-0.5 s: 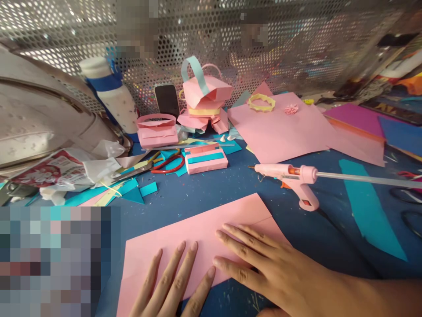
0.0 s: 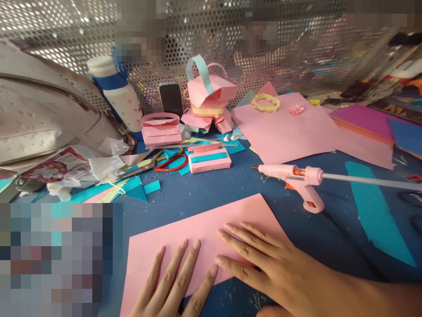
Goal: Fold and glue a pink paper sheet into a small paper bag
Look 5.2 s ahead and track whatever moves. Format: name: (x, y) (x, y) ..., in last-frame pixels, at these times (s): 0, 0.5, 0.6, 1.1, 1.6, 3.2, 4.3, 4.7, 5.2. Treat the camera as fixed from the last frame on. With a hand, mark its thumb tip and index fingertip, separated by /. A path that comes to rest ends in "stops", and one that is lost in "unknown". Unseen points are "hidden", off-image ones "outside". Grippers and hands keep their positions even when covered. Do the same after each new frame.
creased pink paper sheet: (203, 247) (206, 247) (205, 248) (203, 249) (201, 252) (202, 259) (189, 309) outside outside
right hand: (258, 316)/(219, 259) (253, 306)/(219, 258) (252, 307)/(218, 259) (254, 300)/(218, 263) (248, 309)/(213, 267) (290, 283)/(265, 271) (202, 236)/(199, 200) (193, 236)/(197, 214) (193, 253)/(204, 232)

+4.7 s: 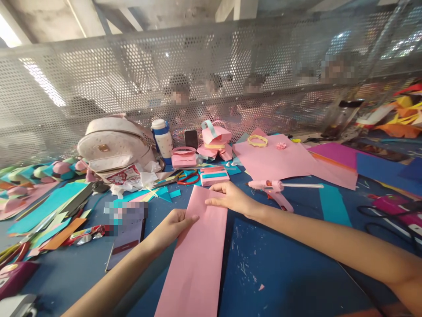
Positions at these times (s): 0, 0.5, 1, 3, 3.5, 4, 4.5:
creased pink paper sheet: (199, 247) (198, 255) (200, 257) hidden hidden hidden (210, 239)
pink hot glue gun: (272, 189) (272, 189) (272, 189) (272, 189) (281, 183) stops
left hand: (202, 215)/(204, 231) (202, 206)/(190, 224) (204, 208)/(188, 224) unknown
right hand: (203, 202)/(205, 200) (203, 208)/(208, 207) (201, 201)/(204, 206) (286, 206)/(292, 206) (292, 199)/(300, 204) unknown

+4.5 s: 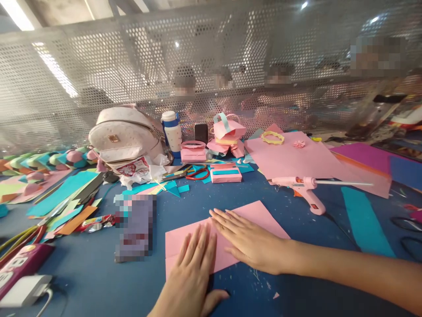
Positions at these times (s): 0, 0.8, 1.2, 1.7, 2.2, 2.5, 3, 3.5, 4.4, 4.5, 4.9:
creased pink paper sheet: (221, 240) (218, 239) (218, 240) (220, 237) (219, 239) (220, 242) (223, 244) (233, 239) (231, 254) (230, 253) (223, 220)
left hand: (223, 279)/(218, 232) (211, 299)/(192, 236) (196, 282)/(206, 254) (185, 293)/(198, 263) (201, 301)/(198, 260) (174, 263)/(189, 239) (182, 223)/(193, 225) (221, 260)/(227, 223) (202, 251)/(208, 240) (198, 254)/(204, 249) (191, 233)/(189, 251)
right hand: (227, 250)/(212, 223) (251, 243)/(241, 208) (206, 248)/(186, 234) (186, 250)/(171, 227) (260, 225)/(250, 200) (251, 231)/(238, 200) (221, 227)/(208, 217) (227, 208)/(216, 193) (268, 237)/(260, 240) (272, 240)/(267, 248) (262, 221)/(286, 235)

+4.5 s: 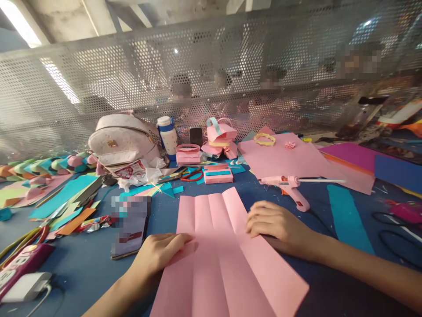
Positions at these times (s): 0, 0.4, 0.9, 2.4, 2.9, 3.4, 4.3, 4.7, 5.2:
creased pink paper sheet: (216, 247) (211, 216) (217, 218) (214, 224) (217, 235) (216, 233) (213, 224) (214, 228) (214, 229)
left hand: (186, 248)/(192, 243) (181, 229)/(179, 246) (188, 224)/(196, 202) (183, 228)/(186, 222) (180, 208)/(173, 184) (217, 258)/(231, 250) (209, 248)/(226, 244) (205, 246)/(217, 237) (206, 248)/(216, 236)
right hand: (254, 233)/(250, 241) (247, 217)/(269, 229) (252, 225)/(265, 235) (245, 219)/(261, 230) (248, 229)/(268, 226) (240, 216)/(255, 228) (236, 227)/(225, 208) unknown

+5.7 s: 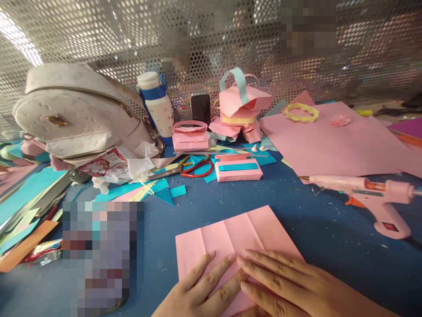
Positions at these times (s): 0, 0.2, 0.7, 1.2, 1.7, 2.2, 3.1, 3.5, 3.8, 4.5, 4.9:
creased pink paper sheet: (237, 262) (238, 263) (238, 283) (239, 293) (244, 289) (252, 298) outside outside outside outside outside
left hand: (228, 299)/(244, 277) (226, 304)/(240, 276) outside/(224, 310) outside outside unknown

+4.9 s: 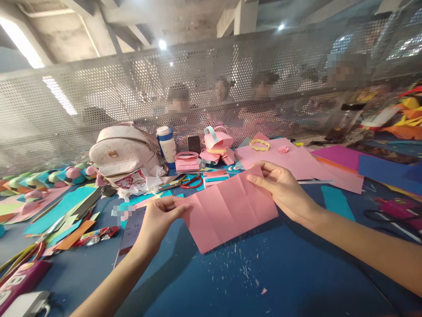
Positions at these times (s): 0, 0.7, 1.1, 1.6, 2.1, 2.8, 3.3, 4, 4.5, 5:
creased pink paper sheet: (229, 210) (223, 236) (215, 239) (215, 232) (221, 229) (222, 231) (220, 236) (219, 231) (215, 226) (200, 231)
left hand: (193, 203)/(192, 206) (191, 221)/(187, 224) (184, 219)/(187, 220) (194, 283)/(209, 273) (219, 306)/(223, 262) (275, 280)/(268, 243) (207, 295)/(211, 277) (211, 272)/(222, 259) (203, 258)/(218, 247) (199, 258)/(212, 252)
right hand: (249, 175)/(252, 176) (232, 197)/(223, 196) (211, 240)/(194, 222) (212, 237)/(196, 221) (215, 233)/(197, 218) (216, 226)/(198, 215) (216, 227)/(199, 215) (221, 226)/(203, 217) (251, 248)/(240, 246) (242, 242)/(233, 246)

